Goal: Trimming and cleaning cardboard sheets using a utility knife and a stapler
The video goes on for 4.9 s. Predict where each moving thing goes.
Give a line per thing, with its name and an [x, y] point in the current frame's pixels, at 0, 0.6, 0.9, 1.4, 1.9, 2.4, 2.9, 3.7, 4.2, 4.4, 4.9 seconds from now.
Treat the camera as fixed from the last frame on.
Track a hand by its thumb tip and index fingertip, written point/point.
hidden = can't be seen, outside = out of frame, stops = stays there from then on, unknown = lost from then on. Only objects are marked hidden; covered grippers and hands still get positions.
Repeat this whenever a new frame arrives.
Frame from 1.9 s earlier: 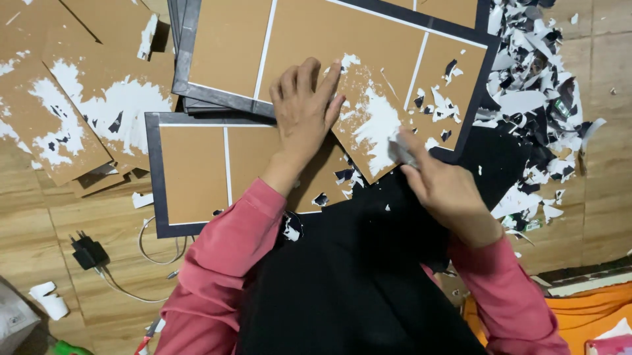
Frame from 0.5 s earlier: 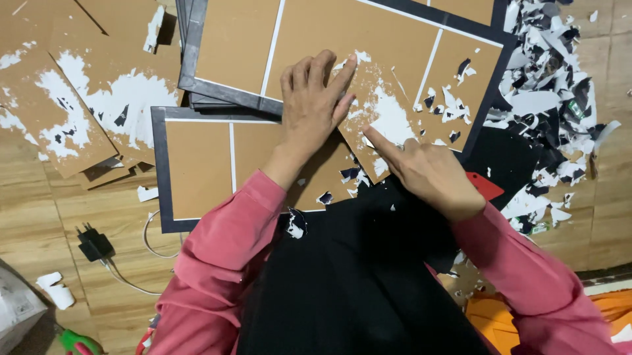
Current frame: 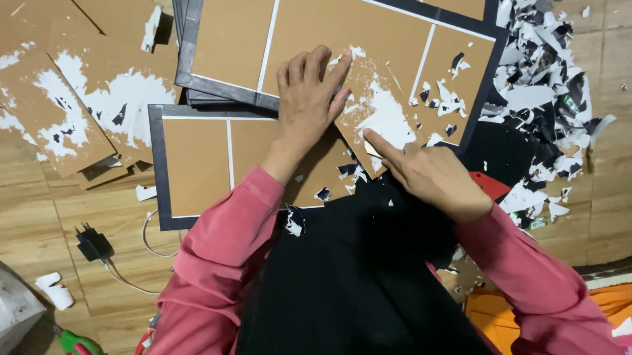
red utility knife: [439, 173] [430, 169] [434, 171] [426, 181] [433, 176] [423, 188] [425, 175] [403, 176] [397, 183] stops
left hand: [345, 88]/[346, 54] [344, 86]/[347, 52] [345, 87]/[347, 55] [345, 88]/[348, 58] [346, 91]/[348, 63] [346, 92]/[348, 62] [349, 90]/[353, 55] [348, 87]/[356, 56] stops
right hand: [387, 163]/[367, 132] [384, 162]/[370, 125] [381, 157]/[363, 131] [376, 165]/[360, 135] [420, 169]/[419, 129] [379, 164]/[367, 134] [406, 170]/[406, 140] [392, 177]/[397, 135] [383, 185]/[393, 140] stops

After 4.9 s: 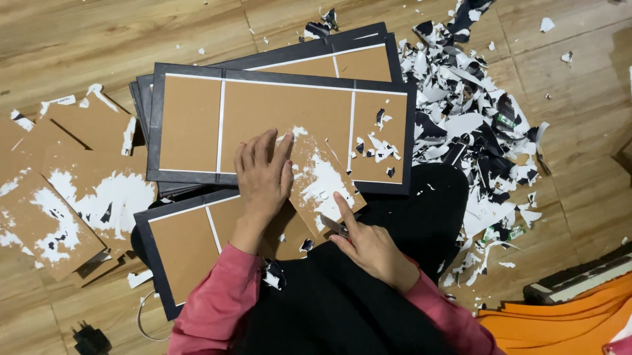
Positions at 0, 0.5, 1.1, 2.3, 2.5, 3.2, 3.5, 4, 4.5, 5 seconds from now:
red utility knife: [345, 234] [344, 233] [344, 235] [344, 235] [344, 235] [372, 226] [357, 242] [357, 241] [370, 232] [387, 206]
left hand: [289, 161]/[291, 135] [291, 162]/[291, 135] [291, 163]/[292, 137] [292, 164]/[291, 137] [292, 164]/[291, 137] [315, 154]/[303, 127] [324, 161]/[316, 130] stops
right hand: [332, 238]/[336, 194] [332, 239]/[336, 194] [334, 239]/[337, 195] [333, 240]/[336, 196] [333, 240]/[336, 196] [365, 226]/[369, 191] [352, 244]/[343, 214] [350, 243]/[335, 219] [364, 234]/[351, 204] [386, 205]/[379, 181]

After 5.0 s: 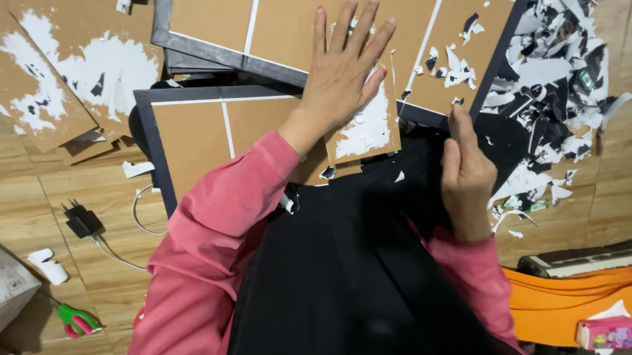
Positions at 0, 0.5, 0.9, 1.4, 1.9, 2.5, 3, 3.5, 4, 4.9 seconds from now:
red utility knife: [457, 143] [380, 176] [389, 172] [403, 163] [395, 158] [401, 162] [435, 120] [390, 167] [460, 147] [412, 167]
left hand: [387, 68]/[395, 18] [391, 68]/[395, 18] [390, 67]/[395, 15] [371, 51]/outside [371, 53]/outside [372, 61]/[371, 4] [373, 66]/[376, 9] [375, 67]/[378, 9] [377, 66]/[384, 10] [386, 86]/[393, 27]
right hand: [455, 142]/[458, 110] [367, 176]/[357, 148] [377, 178]/[375, 137] [395, 163]/[398, 124] [386, 156]/[380, 126] [393, 161]/[389, 128] [433, 118]/[438, 81] [382, 160]/[372, 135] [451, 144]/[453, 159] [389, 152]/[387, 159]

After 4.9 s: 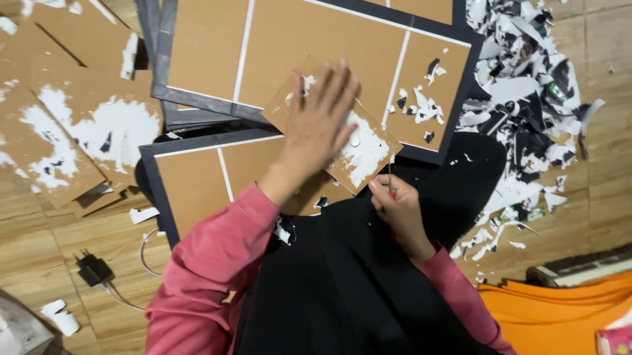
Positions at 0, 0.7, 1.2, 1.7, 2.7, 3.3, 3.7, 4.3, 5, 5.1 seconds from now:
small cardboard piece with white paper residue: [333, 126] [334, 130] [331, 128] [334, 127] [349, 92] [347, 112] [369, 94] [357, 98] [357, 110] [364, 125]
red utility knife: [393, 194] [391, 201] [389, 200] [390, 200] [461, 167] [383, 207] [407, 185] [377, 197] [423, 173] [416, 179]
left hand: [360, 124]/[358, 75] [338, 160]/[333, 119] [337, 136]/[329, 136] [281, 96]/[283, 99] [322, 126]/[329, 130] [323, 144]/[328, 154] [363, 147]/[364, 161] [351, 141]/[352, 167] [338, 148]/[343, 166] [333, 155]/[333, 164]
right hand: [371, 182]/[370, 188] [374, 173]/[372, 178] [372, 174]/[371, 178] [373, 175]/[372, 179] [454, 170]/[463, 135] [360, 193]/[347, 166] [411, 183]/[403, 154] [368, 196]/[367, 156] [416, 176]/[423, 138] [405, 182]/[409, 142]

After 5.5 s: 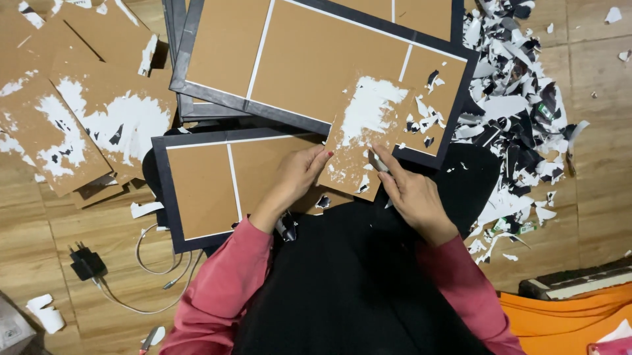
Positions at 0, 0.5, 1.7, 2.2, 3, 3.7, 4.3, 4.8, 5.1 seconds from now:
red utility knife: [389, 174] [420, 168] [379, 189] [380, 188] [381, 186] [405, 165] [456, 175] [417, 177] [414, 175]
left hand: [328, 153]/[321, 170] [328, 145]/[319, 163] [329, 141]/[318, 159] [328, 140]/[317, 159] [330, 140]/[320, 159] [325, 141]/[317, 160] [334, 108]/[316, 125] [371, 106]/[375, 96] [374, 115]/[376, 104]
right hand: [381, 176]/[375, 146] [410, 172]/[405, 136] [375, 189]/[366, 166] [372, 191]/[367, 165] [375, 183]/[365, 161] [399, 168]/[396, 140] [449, 169]/[471, 138] [413, 176]/[420, 180] [411, 169]/[405, 153]

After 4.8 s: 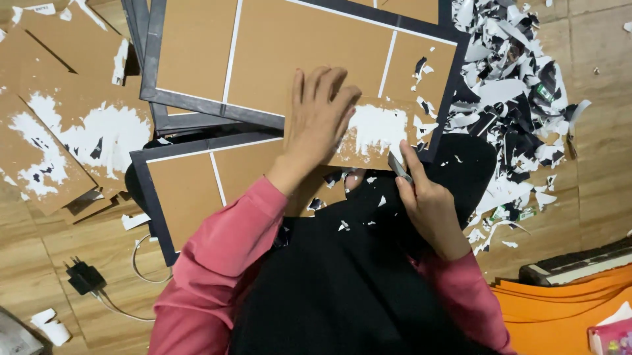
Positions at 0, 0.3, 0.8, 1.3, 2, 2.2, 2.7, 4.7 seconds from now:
small cardboard piece with white paper residue: [351, 133] [350, 139] [362, 131] [363, 131] [366, 130] [355, 132] [357, 121] [357, 133]
red utility knife: [406, 178] [403, 177] [399, 194] [402, 185] [413, 189] [391, 204] [437, 208] [593, 256]
left hand: [352, 107]/[356, 97] [357, 117]/[357, 105] [377, 105]/[372, 92] [376, 107]/[373, 94] [377, 105]/[374, 96] [374, 105]/[365, 90] [378, 87]/[367, 77] [331, 13]/outside
right hand: [402, 178]/[409, 182] [399, 171]/[392, 155] [394, 196]/[392, 162] [400, 182]/[391, 155] [409, 192]/[406, 159] [386, 211]/[381, 177] [414, 197]/[439, 162] outside

